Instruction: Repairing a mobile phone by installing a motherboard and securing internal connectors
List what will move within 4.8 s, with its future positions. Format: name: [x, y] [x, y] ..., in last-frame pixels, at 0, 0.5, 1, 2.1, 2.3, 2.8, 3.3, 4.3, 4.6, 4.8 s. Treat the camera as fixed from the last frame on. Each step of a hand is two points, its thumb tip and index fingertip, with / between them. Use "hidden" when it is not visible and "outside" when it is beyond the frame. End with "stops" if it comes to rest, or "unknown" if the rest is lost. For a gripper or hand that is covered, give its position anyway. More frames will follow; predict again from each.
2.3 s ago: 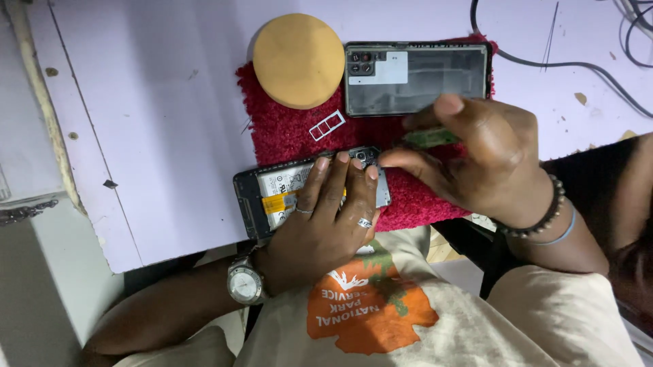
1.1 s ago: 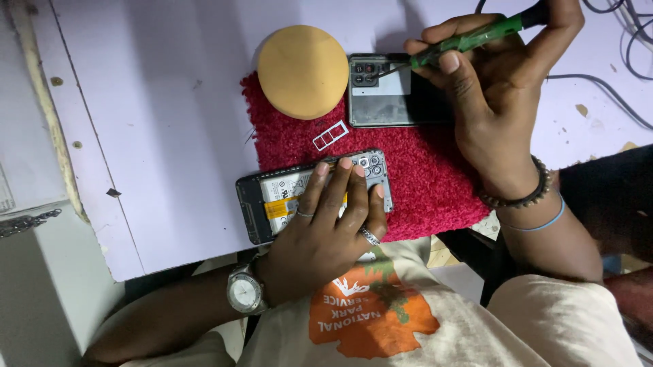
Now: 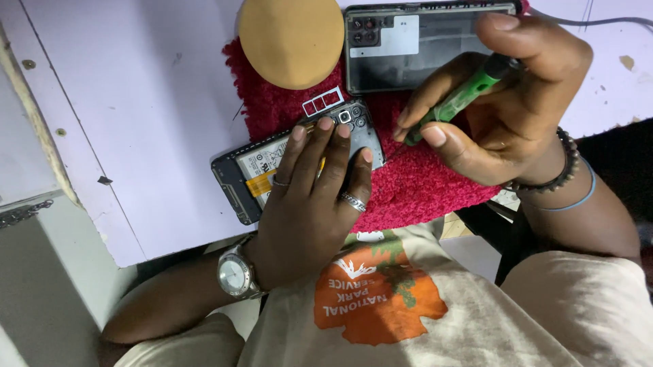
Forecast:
green-handled screwdriver: [456, 102] [455, 108] [445, 183] [433, 168] [432, 175] [434, 185] [431, 165] outside outside outside
opened smartphone with exposed battery: [298, 161] [297, 161] [295, 161] [294, 160] [294, 161] [295, 162] [295, 162] [330, 172] stops
left hand: [366, 165]/[369, 151] [364, 169]/[368, 153] [366, 170]/[366, 155] [393, 191]/[365, 156] [393, 190]/[366, 155] [390, 188]/[364, 155] [388, 185]/[365, 154] [394, 212]/[378, 208] [393, 218]/[376, 210] [392, 220]/[375, 209]
right hand: [433, 124]/[501, 38] [429, 128]/[497, 45] [394, 213]/[464, 185] [404, 203]/[438, 170] [428, 189]/[424, 175] [439, 215]/[422, 175] [404, 205]/[405, 158] outside [444, 4]/outside [446, 3]/outside

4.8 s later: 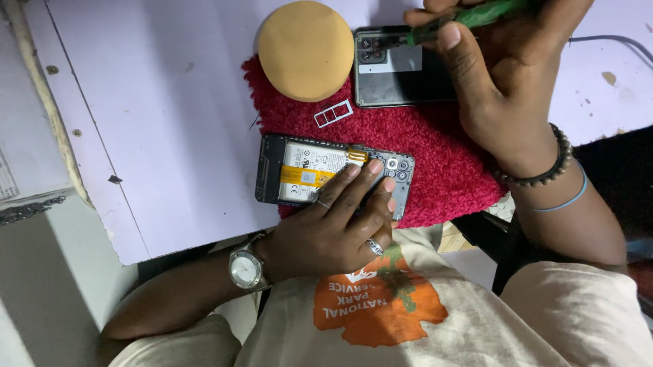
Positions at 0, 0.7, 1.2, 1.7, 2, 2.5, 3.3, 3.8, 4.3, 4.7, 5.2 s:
green-handled screwdriver: [471, 18] [470, 88] [455, 95] [455, 95] [455, 95] [460, 88] [459, 90] [451, 92] stops
left hand: [393, 222]/[377, 213] [386, 189]/[380, 206] [388, 189]/[377, 208] [393, 214]/[382, 200] [402, 214]/[381, 185] [381, 195]/[377, 184] [378, 193]/[375, 186] [381, 193]/[376, 189] [382, 195]/[377, 186] [384, 199]/[378, 187] [382, 194]/[377, 187]
right hand: [446, 22]/outside [456, 96]/[515, 41] [433, 105]/[483, 52] [435, 106]/[477, 48] [436, 105]/[477, 50] [441, 100]/[483, 42] [443, 103]/[484, 42] [434, 105]/[478, 50] [435, 105]/[477, 48] stops

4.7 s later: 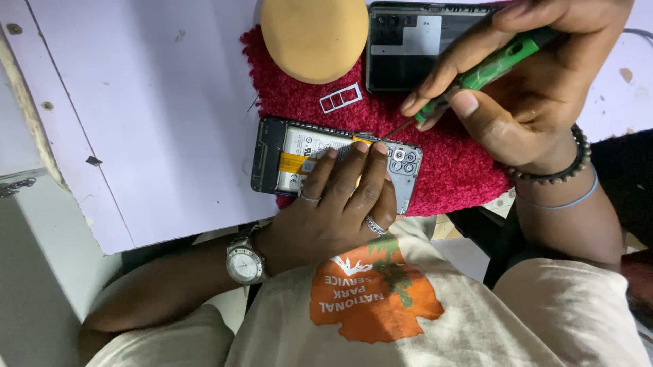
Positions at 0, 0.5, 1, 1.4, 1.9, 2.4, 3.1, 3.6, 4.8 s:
green-handled screwdriver: [482, 75] [483, 75] [462, 127] [441, 153] [432, 149] [440, 141] [445, 146] [432, 146] [503, 38]
left hand: [389, 193]/[384, 180] [387, 187]/[383, 180] [385, 190]/[381, 182] [390, 201]/[379, 180] [387, 201]/[383, 173] [405, 216]/[387, 172] [408, 219]/[386, 174] [406, 216]/[385, 171] [388, 181]/[382, 180]
right hand: [458, 89]/[517, 26] [460, 88]/[517, 27] [438, 135]/[467, 96] [412, 197]/[434, 165] [406, 179]/[428, 151] [433, 159]/[433, 120] [420, 171]/[439, 112] [416, 164]/[410, 117] [447, 52]/outside

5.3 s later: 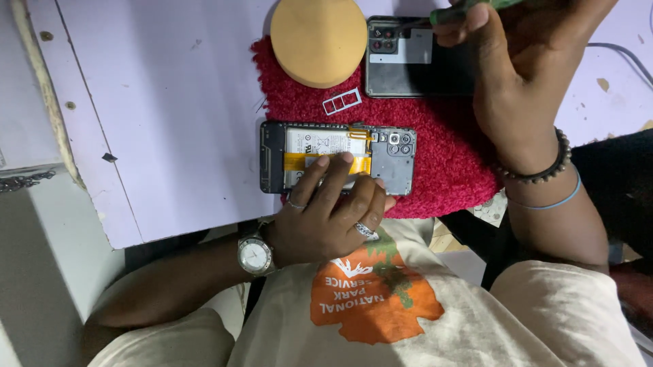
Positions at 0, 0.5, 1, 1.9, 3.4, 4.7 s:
green-handled screwdriver: [469, 8] [466, 12] [505, 46] [435, 150] [410, 208] [443, 219]
left hand: [395, 203]/[378, 188] [384, 191]/[371, 196] [364, 202]/[362, 209] [345, 204]/[353, 209] [342, 198]/[355, 205] [359, 206]/[358, 209]
right hand: [478, 2]/outside [472, 3]/outside [501, 44]/outside [431, 153]/[487, 128] [396, 231]/[413, 211] [420, 255]/[431, 238]

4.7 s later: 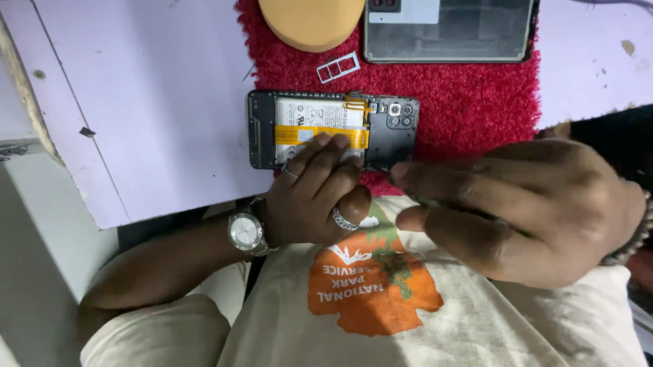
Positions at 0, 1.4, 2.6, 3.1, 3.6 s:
green-handled screwdriver: [444, 202] [436, 213] hidden outside outside
left hand: [354, 190]/[355, 193] [365, 198]/[359, 194] [364, 193]/[362, 190] [360, 175]/[367, 179] [369, 183]/[369, 181]
right hand: [418, 240]/[430, 222] [392, 221]/[406, 219] unknown

